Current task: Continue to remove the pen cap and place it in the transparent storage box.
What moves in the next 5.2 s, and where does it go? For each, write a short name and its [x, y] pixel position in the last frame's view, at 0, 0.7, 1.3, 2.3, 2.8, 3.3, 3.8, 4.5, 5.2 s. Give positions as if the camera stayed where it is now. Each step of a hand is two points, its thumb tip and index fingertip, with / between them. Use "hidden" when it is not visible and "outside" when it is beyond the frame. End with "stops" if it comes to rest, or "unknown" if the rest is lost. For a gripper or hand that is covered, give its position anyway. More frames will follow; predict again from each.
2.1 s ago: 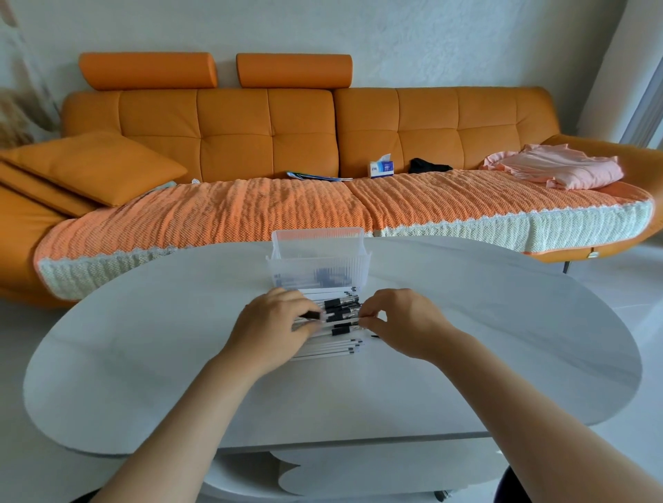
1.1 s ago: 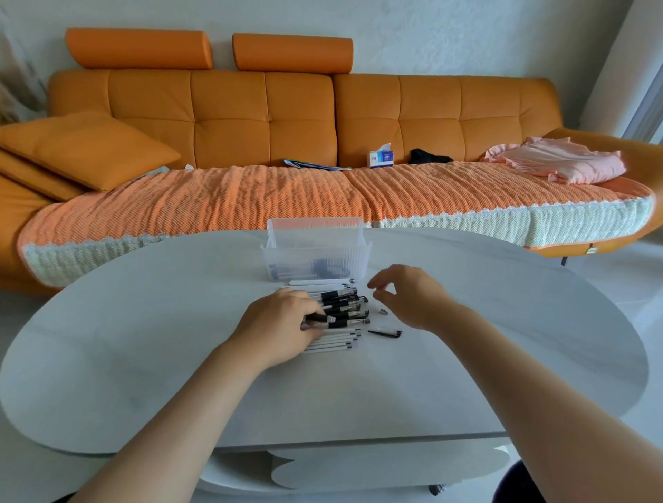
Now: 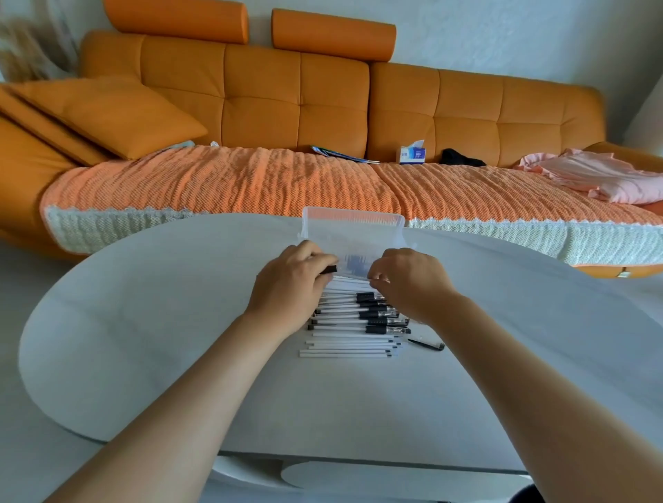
clear gel pen with black grip: [327, 270] [333, 288] [333, 290] [348, 307] [354, 308] [375, 310] [396, 307] [380, 309] [373, 307]
white pen refill: [349, 279] [377, 294] [382, 291] [387, 309] [386, 309] hidden hidden hidden hidden
left hand: [330, 274]/[334, 259] [350, 282]/[350, 280] [347, 285]/[351, 289] [367, 306]/[374, 303] [376, 308]/[378, 300] [402, 312]/[396, 308] [412, 308]/[408, 311] [400, 307]/[401, 304] [391, 308]/[392, 303]
right hand: [371, 273]/[368, 274] [416, 292]/[398, 290] [421, 293]/[404, 290] [399, 316]/[388, 300] [401, 311]/[395, 310] [409, 309]/[406, 311] [425, 304]/[425, 322] [435, 335]/[432, 330] [421, 310]/[421, 309]

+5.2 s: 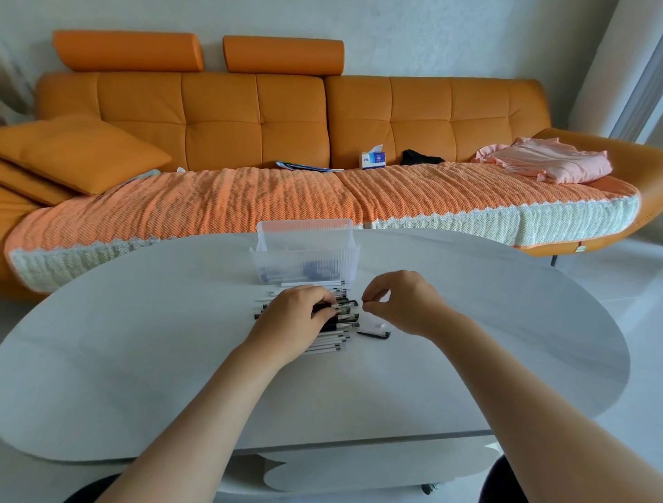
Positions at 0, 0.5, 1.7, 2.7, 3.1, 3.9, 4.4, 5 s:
clear pen cap with black clip: [374, 334] [374, 334] hidden [366, 333] [373, 312] [373, 306] [358, 303] hidden
silver cone pen tip: [364, 304] [346, 306] [351, 312] hidden hidden hidden hidden hidden
left hand: [335, 306]/[337, 301] [336, 307]/[339, 305] [340, 316]/[341, 313] [327, 310]/[333, 301] [340, 314]/[343, 306] [336, 311]/[341, 305] [336, 307]/[340, 316] [321, 318]/[330, 312]
right hand: [365, 304]/[365, 303] [349, 308]/[349, 304] [348, 314]/[349, 312] [367, 329]/[367, 324] [370, 316]/[371, 308] [363, 309]/[362, 302] [353, 307]/[345, 301] [340, 312]/[343, 333]

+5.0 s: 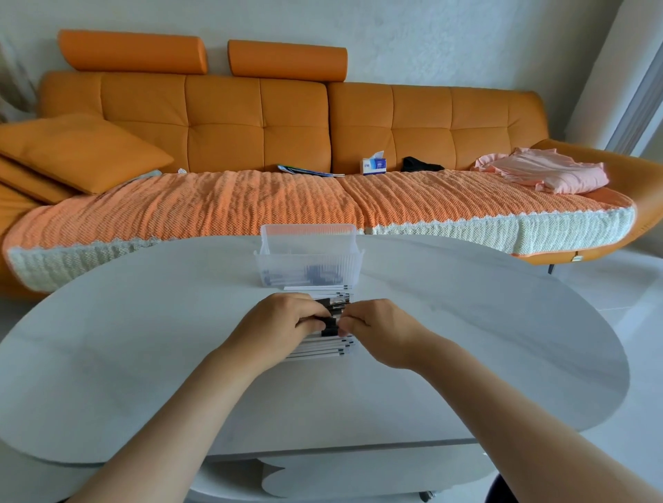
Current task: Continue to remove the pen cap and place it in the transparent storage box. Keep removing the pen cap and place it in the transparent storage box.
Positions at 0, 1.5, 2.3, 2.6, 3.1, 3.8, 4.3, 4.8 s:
tiny white refill tip protector: hidden [379, 313] [387, 317] [388, 316] [365, 331] [356, 331] [352, 332] [349, 310]
left hand: [326, 323]/[335, 316] [300, 283]/[291, 244] [337, 332]/[337, 329] [334, 334]/[332, 333] [330, 331]/[333, 332] [331, 330]/[333, 330] [334, 331]/[330, 328] [328, 313]/[327, 316]
right hand: [344, 317]/[348, 338] [307, 250]/[318, 268] [389, 312]/[387, 310] [396, 312]/[391, 313] [367, 333]/[361, 327] [361, 330]/[357, 332] [357, 332]/[353, 333] [356, 309]/[353, 314]

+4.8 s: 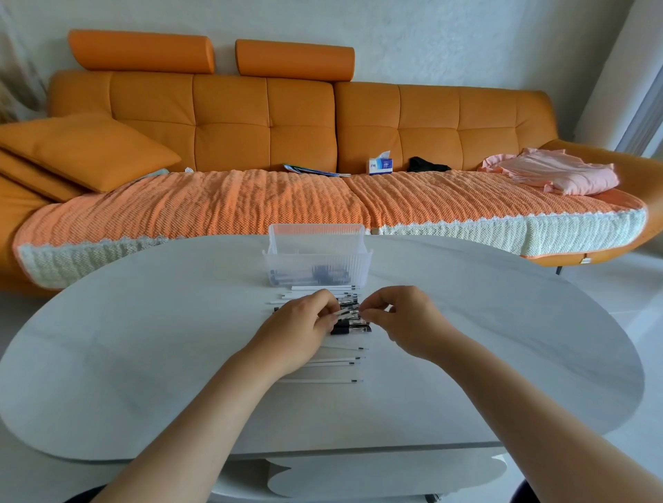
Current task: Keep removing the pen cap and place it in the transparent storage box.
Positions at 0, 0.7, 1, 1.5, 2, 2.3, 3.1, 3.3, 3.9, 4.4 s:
white pen refill: [337, 312] [339, 318] [336, 336] hidden hidden hidden hidden hidden hidden hidden
left hand: [337, 313]/[337, 316] [340, 319]/[340, 328] [335, 335]/[342, 332] [356, 385]/[348, 335] [334, 329]/[330, 288] [328, 315]/[329, 310] [322, 313]/[323, 305] [325, 313]/[327, 310] [338, 320]/[341, 313] [333, 318]/[331, 324]
right hand: [365, 310]/[362, 314] [361, 315]/[369, 332] [356, 335]/[352, 319] [355, 324]/[351, 323] [361, 301]/[356, 304] [346, 309]/[338, 310] [387, 308]/[372, 309] [383, 323]/[376, 312] [361, 315]/[356, 319] [344, 323]/[350, 320]

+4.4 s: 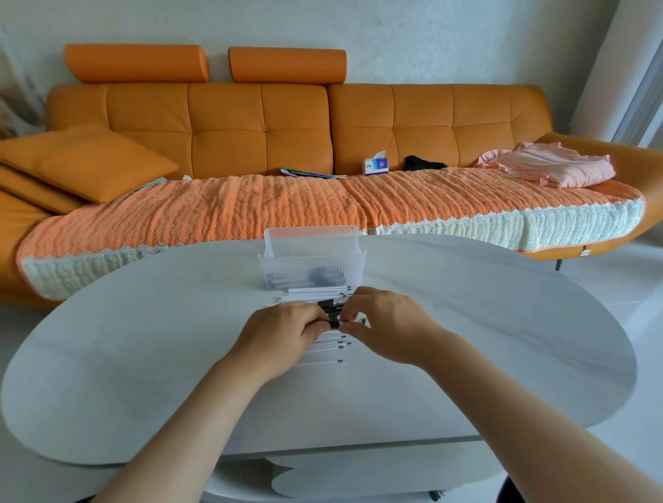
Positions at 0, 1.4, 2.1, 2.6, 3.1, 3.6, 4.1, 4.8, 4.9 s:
clear gel pen with black grip: [329, 324] [317, 338] [256, 327] [294, 352] [299, 354] [312, 343] [308, 331] [300, 304] [298, 303]
white pen refill: hidden hidden [314, 331] [319, 351] hidden hidden hidden hidden hidden
left hand: [327, 319]/[325, 325] [329, 340]/[321, 334] [261, 321]/[256, 327] [297, 350]/[299, 352] [308, 361]/[310, 344] [320, 342]/[321, 330] [323, 336]/[319, 326] [308, 302]/[303, 307] [307, 301]/[302, 305]
right hand: [338, 323]/[344, 320] [331, 340]/[336, 334] [356, 329]/[359, 335] [342, 350]/[345, 349] [388, 311]/[387, 312] [387, 306]/[368, 307] [379, 305]/[378, 308] [364, 287]/[356, 289] [362, 286]/[356, 288]

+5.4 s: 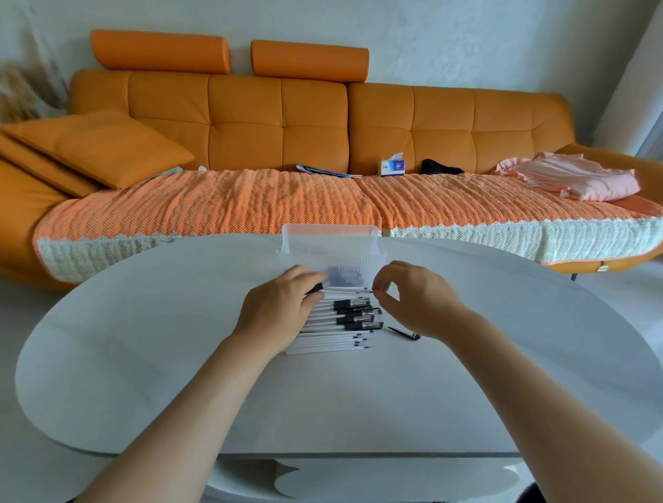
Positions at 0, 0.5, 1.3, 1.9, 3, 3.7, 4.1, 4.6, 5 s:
clear gel pen with black grip: [314, 288] [331, 297] [327, 297] [328, 314] [347, 319] [347, 324] [342, 324] [339, 317] [340, 318]
silver cone pen tip: hidden hidden hidden hidden hidden [395, 304] [393, 306] [367, 311] [360, 316]
white pen refill: [347, 290] [353, 305] [361, 298] [361, 310] hidden hidden hidden hidden hidden
left hand: [321, 290]/[327, 277] [345, 301]/[343, 295] [325, 294]/[333, 303] [343, 311]/[349, 310] [363, 313]/[360, 318] [362, 322]/[365, 319] [358, 321]/[360, 318] [353, 316]/[354, 318] [357, 317]/[356, 322]
right hand: [378, 288]/[376, 290] [386, 305]/[373, 317] [404, 299]/[384, 306] [377, 311]/[367, 279] [383, 316]/[384, 331] [414, 301]/[400, 293] [398, 300]/[387, 297] [374, 311]/[366, 307] [369, 318]/[361, 313]

